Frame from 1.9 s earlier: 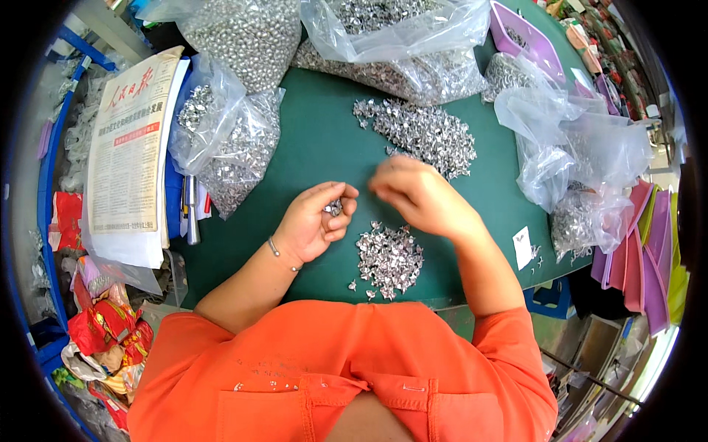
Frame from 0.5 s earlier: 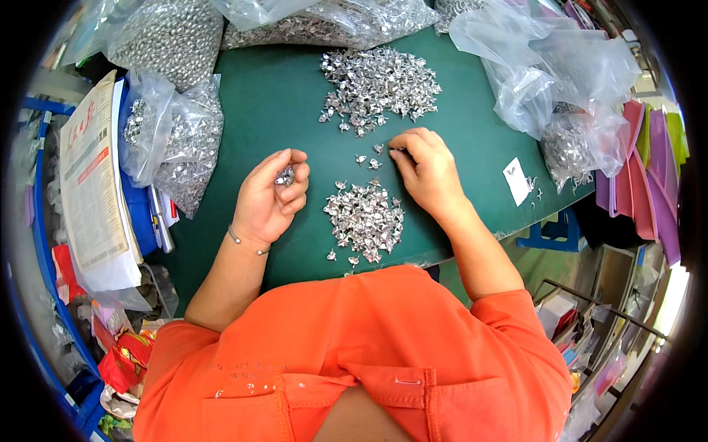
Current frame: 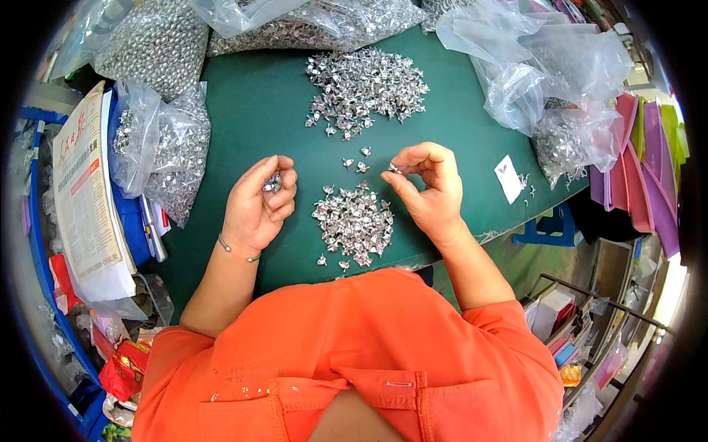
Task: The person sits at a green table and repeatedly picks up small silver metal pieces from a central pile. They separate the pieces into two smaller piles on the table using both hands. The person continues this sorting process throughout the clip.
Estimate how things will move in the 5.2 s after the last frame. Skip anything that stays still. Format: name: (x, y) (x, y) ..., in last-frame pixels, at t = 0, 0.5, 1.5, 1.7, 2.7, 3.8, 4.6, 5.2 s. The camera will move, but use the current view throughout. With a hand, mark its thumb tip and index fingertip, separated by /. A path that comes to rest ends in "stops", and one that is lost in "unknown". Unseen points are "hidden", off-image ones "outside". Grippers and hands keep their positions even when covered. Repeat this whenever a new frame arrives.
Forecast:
small silver metal piece: (365, 151) (365, 151) (370, 160) (373, 163) hidden hidden hidden hidden
right hand: (387, 174)/(408, 154) (375, 183)/(380, 174) (379, 154)/(373, 150) (382, 160)/(376, 155) (354, 146)/(332, 135) (387, 166)/(388, 157) (364, 161)/(359, 152) (382, 147)/(377, 138)

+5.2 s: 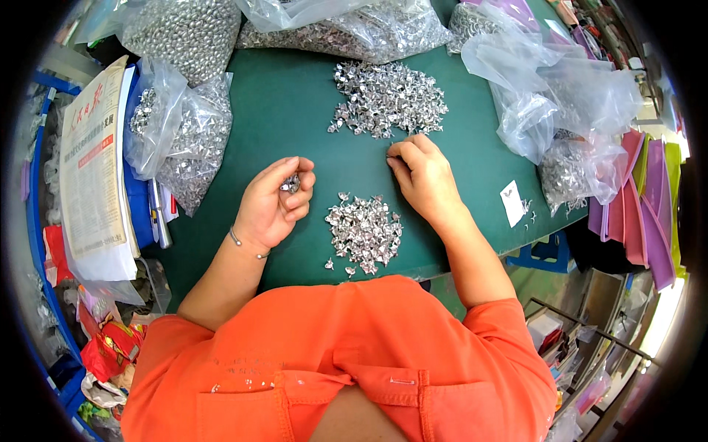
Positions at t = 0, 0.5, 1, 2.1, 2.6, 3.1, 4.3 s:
small silver metal piece: (389, 156) (386, 158) (399, 181) hidden hidden hidden hidden
small silver metal piece: hidden hidden hidden hidden (377, 154) (375, 203) hidden
small silver metal piece: hidden hidden hidden hidden (364, 147) (364, 147) (350, 160)
right hand: (398, 160)/(394, 150) (396, 163)/(392, 156) (403, 192)/(400, 178) (399, 156)/(380, 146) (382, 159)/(385, 149) (388, 195)/(388, 190) (355, 170)/(357, 161)

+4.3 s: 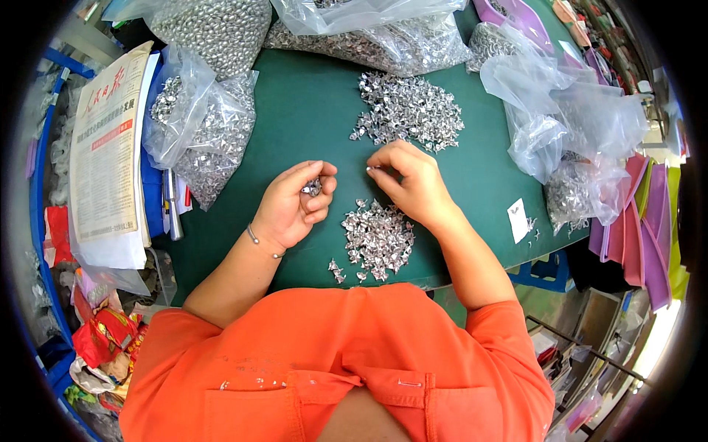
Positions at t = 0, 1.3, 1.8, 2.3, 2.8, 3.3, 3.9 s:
small silver metal piece: hidden (402, 176) (402, 176) (402, 176) (401, 173) (415, 186) hidden
right hand: (373, 178)/(377, 170) (419, 183)/(419, 173) (423, 184)/(423, 176) (410, 199)/(412, 193) (406, 177)/(409, 169) (414, 192)/(424, 168) (406, 171)/(403, 161)

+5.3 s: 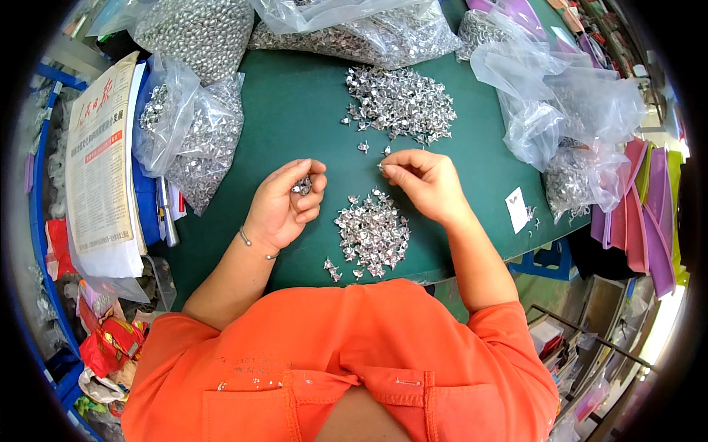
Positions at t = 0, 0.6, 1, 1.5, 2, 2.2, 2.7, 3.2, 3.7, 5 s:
small silver metal piece: (381, 167) (398, 175) hidden hidden hidden hidden hidden hidden hidden hidden
small silver metal piece: (387, 150) (387, 150) (386, 154) (406, 181) hidden hidden hidden hidden hidden hidden
small silver metal piece: hidden hidden hidden hidden hidden (367, 251) (389, 236) hidden hidden hidden
right hand: (389, 170)/(386, 165) (406, 177)/(400, 174) (394, 158)/(391, 149) (410, 190)/(410, 179) (365, 261)/(359, 253) (374, 251)/(376, 245) (389, 241)/(402, 220) (416, 178)/(418, 172) (413, 193)/(428, 175) (435, 170)/(433, 165)

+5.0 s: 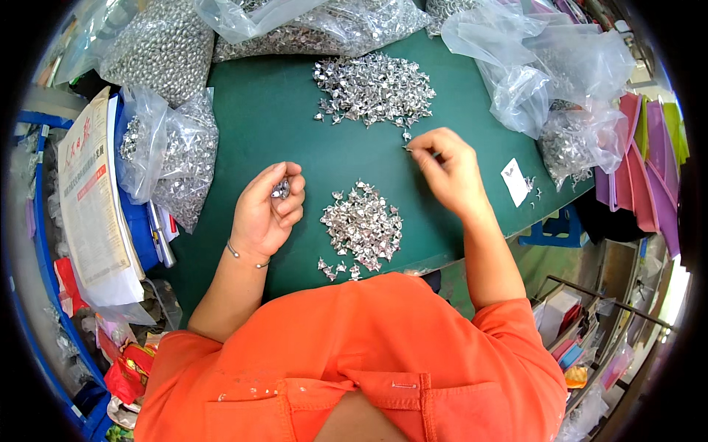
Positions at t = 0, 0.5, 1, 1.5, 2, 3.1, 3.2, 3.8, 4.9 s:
small silver metal piece: (407, 147) (410, 157) (410, 175) hidden hidden hidden hidden hidden hidden
small silver metal piece: hidden hidden hidden hidden hidden (394, 180) (392, 195) hidden hidden
right hand: (419, 152)/(417, 147) (418, 152)/(413, 147) (419, 177)/(419, 169) (404, 152)/(405, 143) (386, 137)/(368, 125) (397, 181)/(402, 173) (396, 188)/(400, 180) (383, 168)/(379, 161) (375, 155)/(375, 149)

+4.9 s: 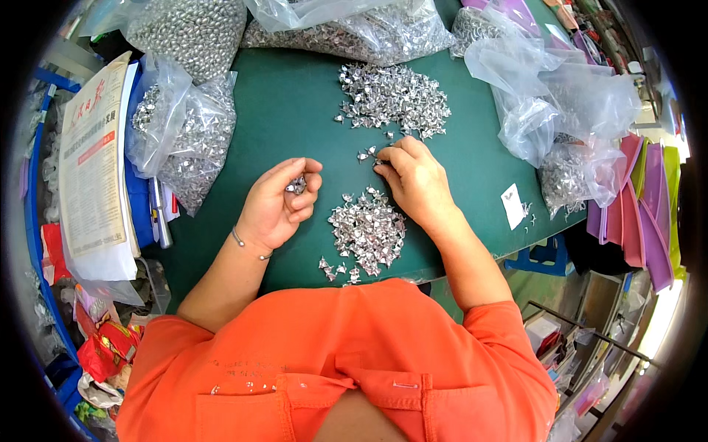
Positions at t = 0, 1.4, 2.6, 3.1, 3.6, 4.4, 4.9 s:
small silver metal piece: hidden hidden hidden (364, 157) (386, 166) (371, 199) hidden
small silver metal piece: hidden hidden (371, 148) (371, 148) (371, 148) (371, 148) (386, 156)
right hand: (387, 164)/(388, 158) (405, 158)/(399, 151) (400, 149)/(397, 143) (378, 164)/(376, 155) (390, 174)/(394, 147) (380, 188)/(376, 183) (392, 154)/(384, 145)

